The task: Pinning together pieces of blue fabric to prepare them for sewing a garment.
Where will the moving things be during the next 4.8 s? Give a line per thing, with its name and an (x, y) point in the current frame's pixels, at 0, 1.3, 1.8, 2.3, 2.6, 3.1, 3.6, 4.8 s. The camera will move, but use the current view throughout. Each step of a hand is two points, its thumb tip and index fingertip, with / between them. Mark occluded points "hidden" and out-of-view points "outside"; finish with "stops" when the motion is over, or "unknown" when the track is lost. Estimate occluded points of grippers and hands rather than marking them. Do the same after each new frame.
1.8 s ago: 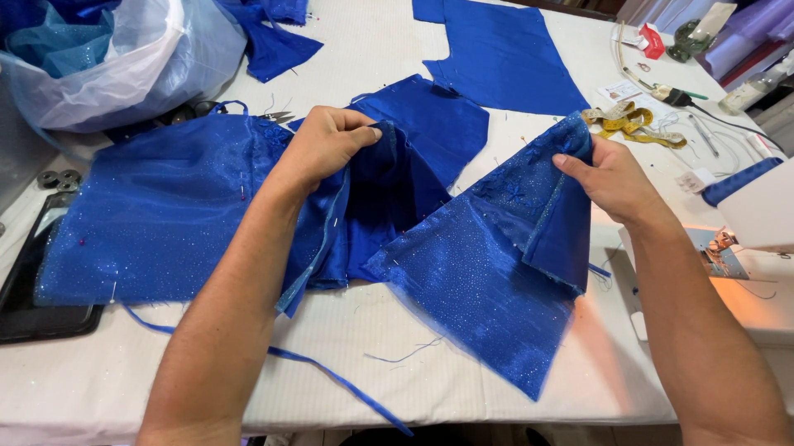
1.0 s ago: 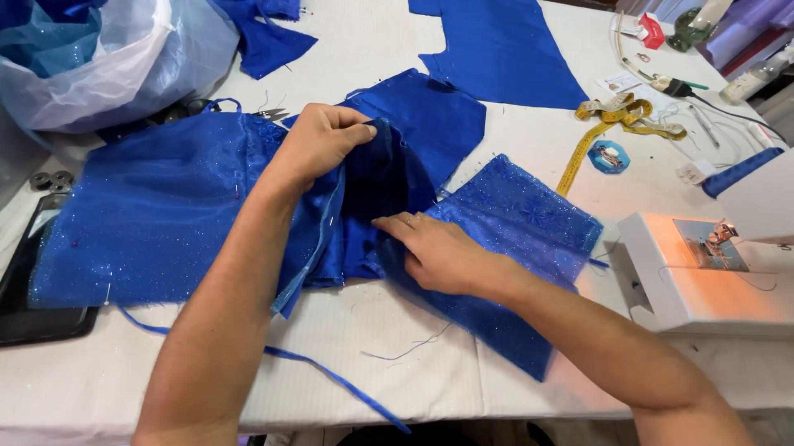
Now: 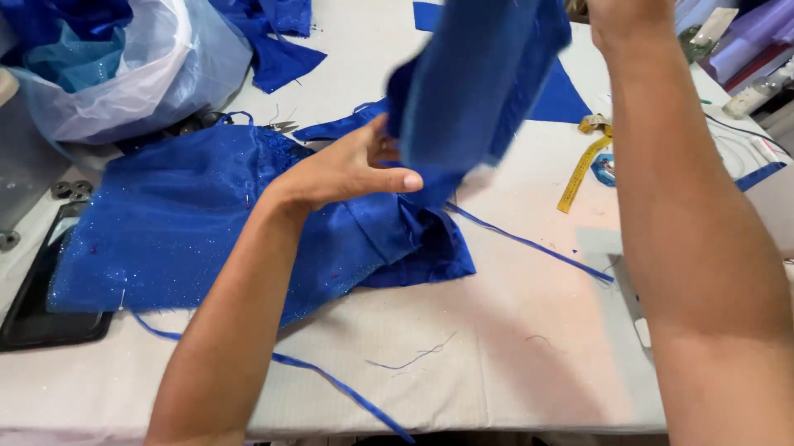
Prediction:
blue satin and glitter tulle garment: (354, 217) (306, 208) (318, 229) (334, 215) (365, 213) (349, 189) (364, 192) (354, 201)
left hand: (421, 181)/(427, 117) (285, 308)/(282, 259) (371, 228)/(382, 223) (386, 183)/(387, 193) (445, 95)/(445, 107) (491, 183)/(488, 178) (484, 192)/(476, 192) (480, 190)/(486, 182)
right hand: outside (415, 264)/(401, 236) (423, 290)/(433, 274) (406, 207)/(407, 205) (463, 106)/(464, 110) (481, 162)/(469, 151) (491, 179)/(475, 164) (512, 180)/(490, 183)

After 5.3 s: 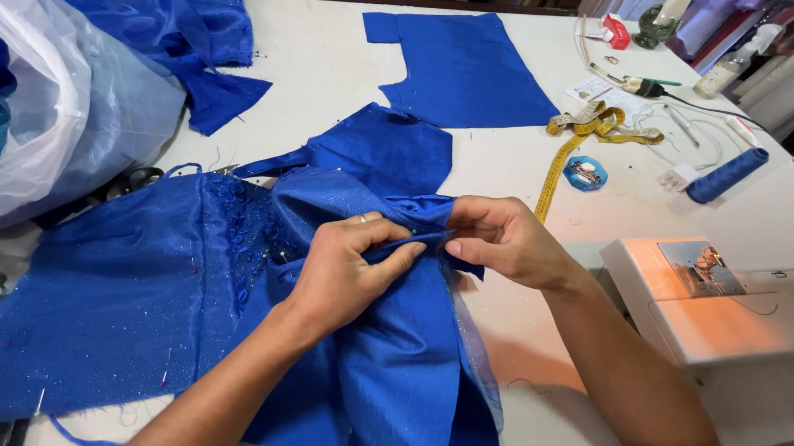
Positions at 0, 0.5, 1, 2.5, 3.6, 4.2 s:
left hand: (419, 244)/(422, 242) (418, 242)/(420, 241) (418, 244)/(416, 244) (420, 240)/(416, 245) (424, 261)/(432, 248) (434, 268)/(441, 251)

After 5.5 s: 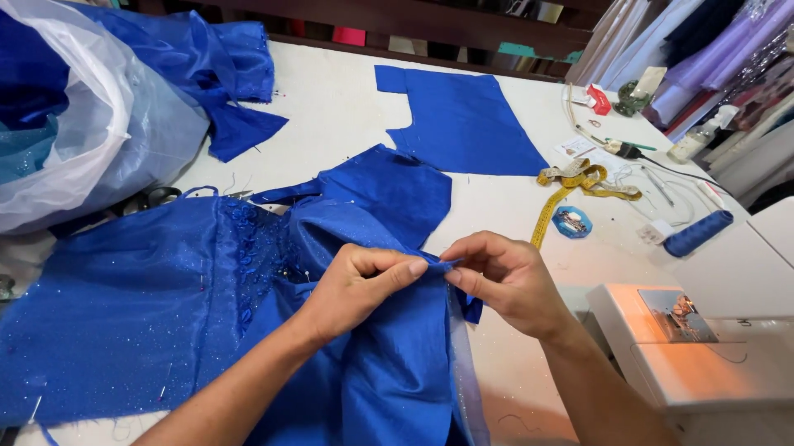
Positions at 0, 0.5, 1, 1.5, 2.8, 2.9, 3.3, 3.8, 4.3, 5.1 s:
blue satin and glitter tulle garment: (285, 291) (287, 292) (292, 293) (293, 300) (295, 301) (297, 301) (300, 299) stops
left hand: (422, 266)/(436, 264) (416, 267)/(433, 269) (432, 276)/(420, 255) (440, 299)/(439, 276) (439, 299)/(434, 305) (439, 300)/(434, 306) (442, 302)/(436, 310) stops
right hand: (451, 277)/(443, 257) (446, 273)/(439, 258) (455, 272)/(439, 266) (453, 282)/(442, 272) (450, 290)/(442, 284) stops

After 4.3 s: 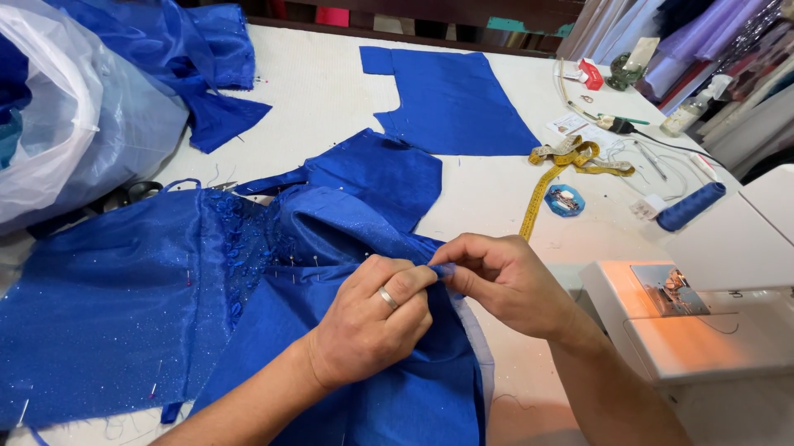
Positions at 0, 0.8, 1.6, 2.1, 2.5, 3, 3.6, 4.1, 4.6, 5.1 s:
left hand: (428, 288)/(419, 304) (425, 286)/(418, 300) (421, 286)/(421, 265) (428, 284)/(423, 263) (427, 282)/(424, 266) (426, 276)/(429, 264) (422, 268)/(407, 289) (420, 289)/(415, 290) (419, 302)/(423, 284) (422, 295)/(426, 282)
right hand: (442, 271)/(428, 270) (442, 276)/(429, 268) (444, 269)/(430, 266) (446, 268)/(431, 266) (445, 272)/(431, 267) (440, 271)/(432, 266) (433, 286)/(430, 280) stops

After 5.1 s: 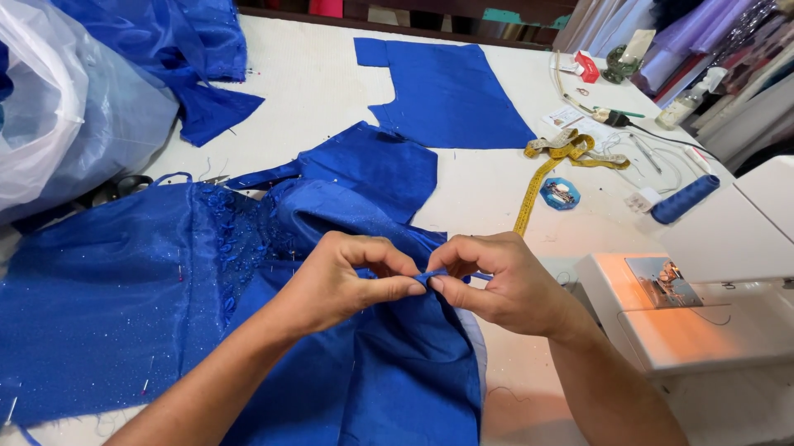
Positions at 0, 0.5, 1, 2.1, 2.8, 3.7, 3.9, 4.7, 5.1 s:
left hand: (419, 290)/(423, 277) (419, 286)/(424, 278) (415, 286)/(424, 279) (420, 273)/(419, 268) (426, 282)/(424, 278) (431, 289)/(428, 271) (435, 293)/(430, 268) (427, 276)/(427, 259) (426, 275)/(424, 265)
right hand: (435, 279)/(426, 274) (434, 279)/(425, 273) (430, 283)/(423, 279) (437, 281)/(425, 269) (441, 277)/(432, 272) (438, 259)/(435, 263) (443, 259)/(436, 263) (436, 267)/(431, 267) (431, 265)/(429, 266)

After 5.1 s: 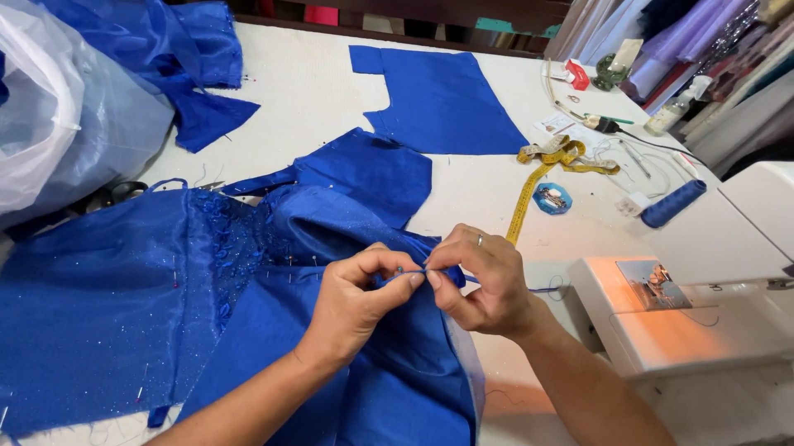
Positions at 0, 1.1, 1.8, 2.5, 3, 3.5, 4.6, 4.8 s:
blue satin and glitter tulle garment: (270, 295) (310, 274) (287, 289) (312, 294) (306, 290) (276, 294) stops
blue octagonal pin holder: (552, 198) (554, 191) (500, 224) (525, 326) (511, 336) stops
sewing pin: hidden hidden hidden hidden hidden (465, 309) (432, 292) (431, 292)
left hand: (422, 280)/(421, 270) (411, 280)/(411, 278) (415, 276)/(413, 272) (420, 287)/(419, 281) (422, 287)/(421, 281) (425, 289)/(423, 286) stops
right hand: (427, 270)/(425, 270) (569, 198)/(553, 196) (504, 248)/(502, 236) (509, 332)/(509, 333) (510, 320)/(505, 319) (481, 310)/(489, 301) (445, 303)/(442, 299) (440, 301)/(439, 297)

